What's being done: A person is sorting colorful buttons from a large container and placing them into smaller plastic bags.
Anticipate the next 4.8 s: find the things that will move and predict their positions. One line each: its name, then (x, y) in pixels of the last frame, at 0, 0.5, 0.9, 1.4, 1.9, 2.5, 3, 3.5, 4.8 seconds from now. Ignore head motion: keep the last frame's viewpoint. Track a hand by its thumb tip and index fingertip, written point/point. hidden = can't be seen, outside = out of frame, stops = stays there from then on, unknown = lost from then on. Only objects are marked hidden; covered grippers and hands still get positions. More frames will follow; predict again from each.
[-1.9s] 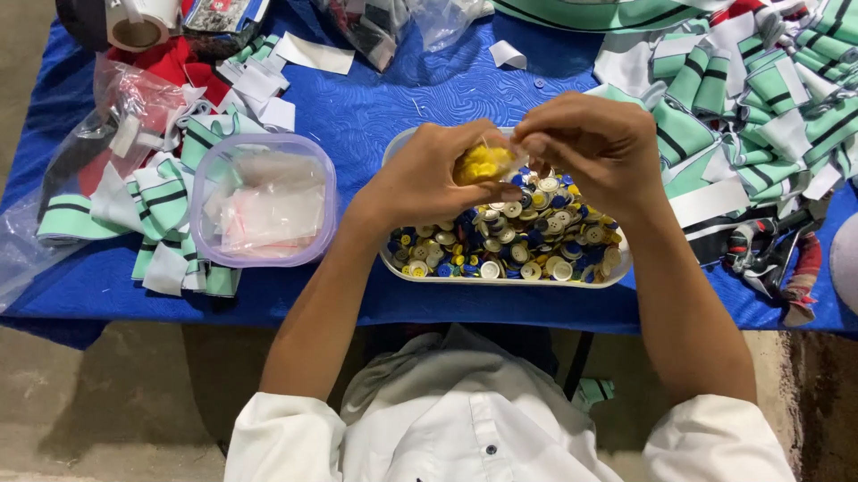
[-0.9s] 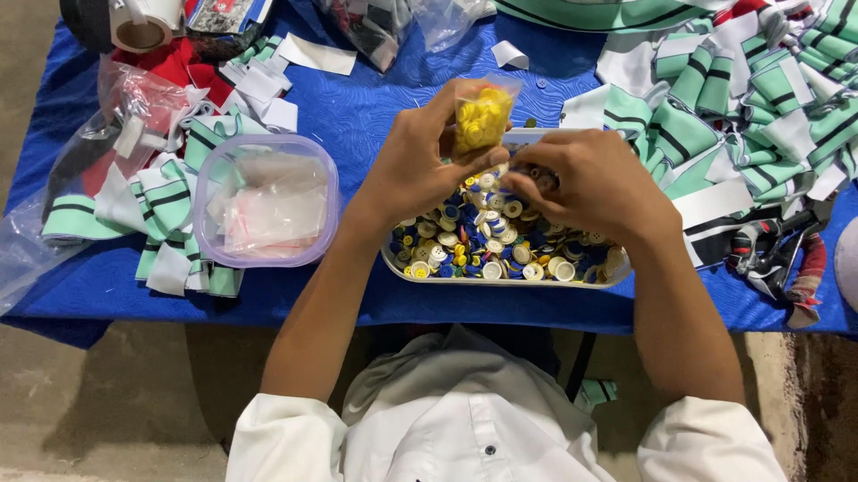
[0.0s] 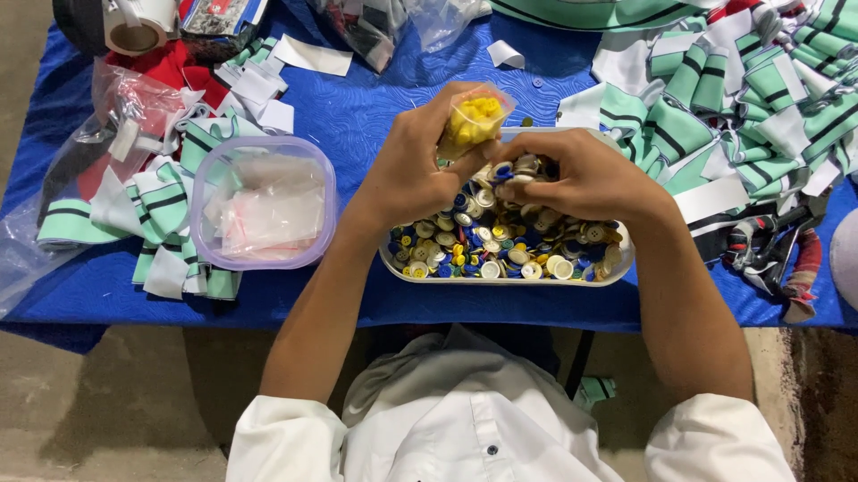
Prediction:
small clear bag of yellow buttons: (473, 120) (473, 117) (474, 120) (474, 123) (476, 124) (475, 126) (476, 131) (480, 138) (487, 159)
left hand: (506, 150)/(507, 103) (498, 145)/(500, 108) (500, 146)/(498, 106) (491, 152)/(500, 108) (492, 155)/(498, 113) (497, 151)/(497, 112) (499, 155)/(502, 118) (507, 163)/(507, 126) (515, 186)/(489, 169)
right hand: (504, 191)/(491, 171) (512, 176)/(494, 168) (513, 174)/(492, 166) (506, 156)/(506, 153) (507, 160)/(506, 153) (514, 161)/(496, 129) (518, 146)/(522, 135) (521, 138)/(519, 129) (542, 144)/(548, 129)

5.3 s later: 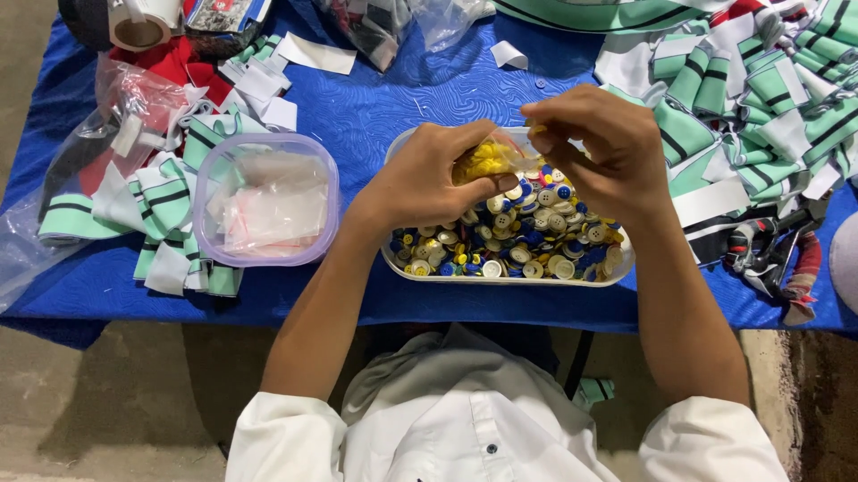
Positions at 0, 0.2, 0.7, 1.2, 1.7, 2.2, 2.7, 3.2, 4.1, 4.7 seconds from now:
small clear bag of yellow buttons: (489, 158) (490, 158) (490, 160) (488, 148) (484, 142) (478, 140) (479, 142) (474, 132) stops
left hand: (516, 185)/(490, 172) (515, 186)/(490, 170) (507, 191)/(499, 167) (518, 176)/(502, 152) (516, 167)/(511, 138) (512, 160)/(509, 140) (510, 161)/(508, 134) (505, 149)/(502, 128) (502, 145)/(497, 126) (502, 144)/(496, 122)
right hand: (536, 137)/(526, 113) (532, 142)/(536, 132) (528, 148)/(529, 133) (549, 111)/(540, 103) (522, 136)/(520, 130) (511, 176)/(500, 172) (509, 192)/(476, 179) (522, 195)/(502, 193) (529, 178)/(514, 190) (512, 236)/(491, 219)

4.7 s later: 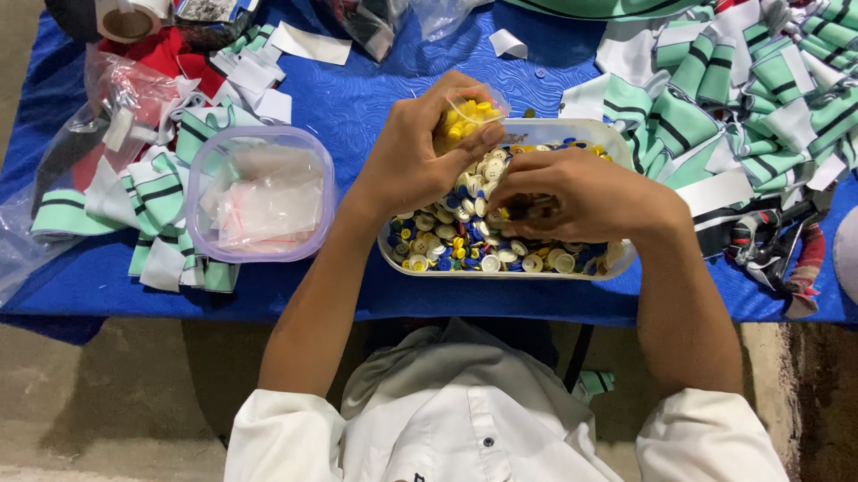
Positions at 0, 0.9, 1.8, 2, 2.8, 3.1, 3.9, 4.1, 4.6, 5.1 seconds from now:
small clear bag of yellow buttons: (471, 118) (471, 121) (471, 121) (471, 123) (469, 122) (469, 122) (472, 124) (471, 123) (472, 124) (488, 151)
left hand: (502, 133)/(496, 111) (504, 137)/(498, 116) (504, 138)/(498, 115) (504, 138)/(497, 117) (503, 138)/(496, 117) (502, 137)/(496, 116) (504, 141)/(497, 117) (505, 140)/(497, 121) (505, 141)/(498, 121) (521, 185)/(519, 150)
right hand: (513, 228)/(491, 211) (522, 189)/(504, 180) (515, 174)/(502, 171) (517, 167)/(502, 167) (494, 214)/(485, 199) (498, 218)/(488, 204) (516, 192)/(510, 179) (501, 202)/(497, 197) (500, 212)/(490, 207) (530, 146)/(532, 132)

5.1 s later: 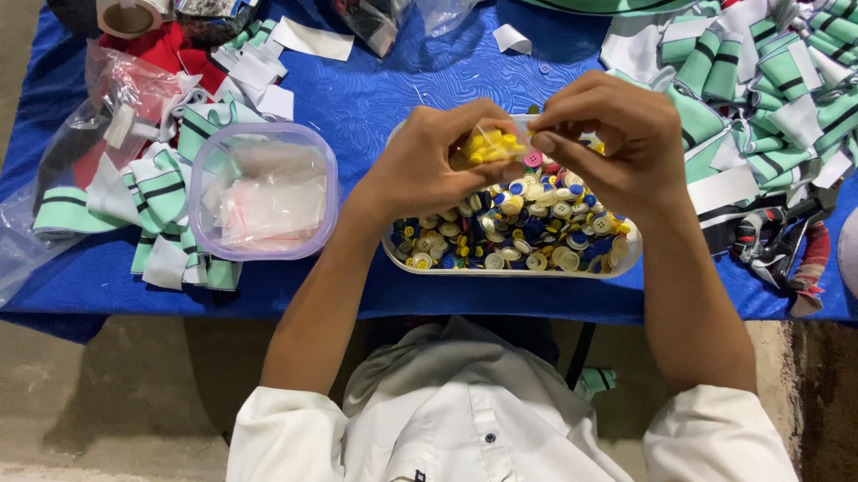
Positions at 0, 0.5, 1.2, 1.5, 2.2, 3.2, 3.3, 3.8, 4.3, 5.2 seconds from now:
small clear bag of yellow buttons: (491, 145) (489, 151) (481, 136) (470, 113) (475, 119) (484, 130) (486, 138) (488, 150) stops
left hand: (524, 179)/(521, 144) (523, 182)/(513, 159) (508, 150)/(513, 121) (497, 123)/(492, 106) (503, 131)/(497, 116) (512, 143)/(510, 124) (518, 155)/(512, 139) (507, 170)/(515, 152) (507, 171)/(515, 148) (514, 165)/(515, 138)
right hand: (534, 140)/(535, 126) (526, 156)/(518, 145) (565, 141)/(547, 122) (484, 244)/(460, 230) (501, 225)/(477, 219) (567, 131)/(547, 118) (568, 102)/(557, 102) (518, 137)/(526, 128) (519, 150)/(512, 139) (513, 142)/(515, 130)

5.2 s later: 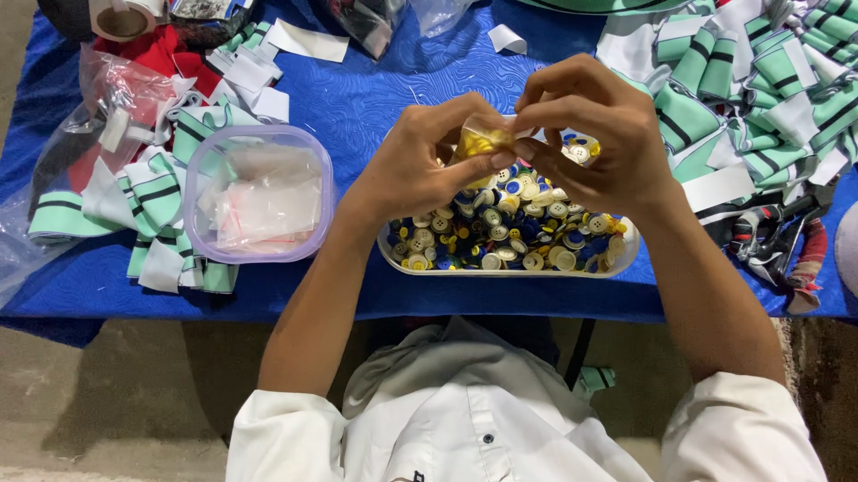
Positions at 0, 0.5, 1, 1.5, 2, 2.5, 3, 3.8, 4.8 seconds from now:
left hand: (511, 165)/(512, 137) (503, 147)/(516, 128) (502, 140)/(522, 122) (502, 141)/(517, 129) (499, 139)/(522, 124) (495, 130)/(514, 118) (505, 144)/(502, 130) (501, 145)/(502, 131) (498, 137)/(499, 129)
right hand: (510, 142)/(512, 130) (508, 134)/(508, 128) (505, 136)/(510, 124) (508, 137)/(490, 120) (507, 127)/(511, 117) (507, 123)/(528, 122) (515, 135)/(529, 135) (513, 141)/(515, 130) (509, 144)/(518, 135)

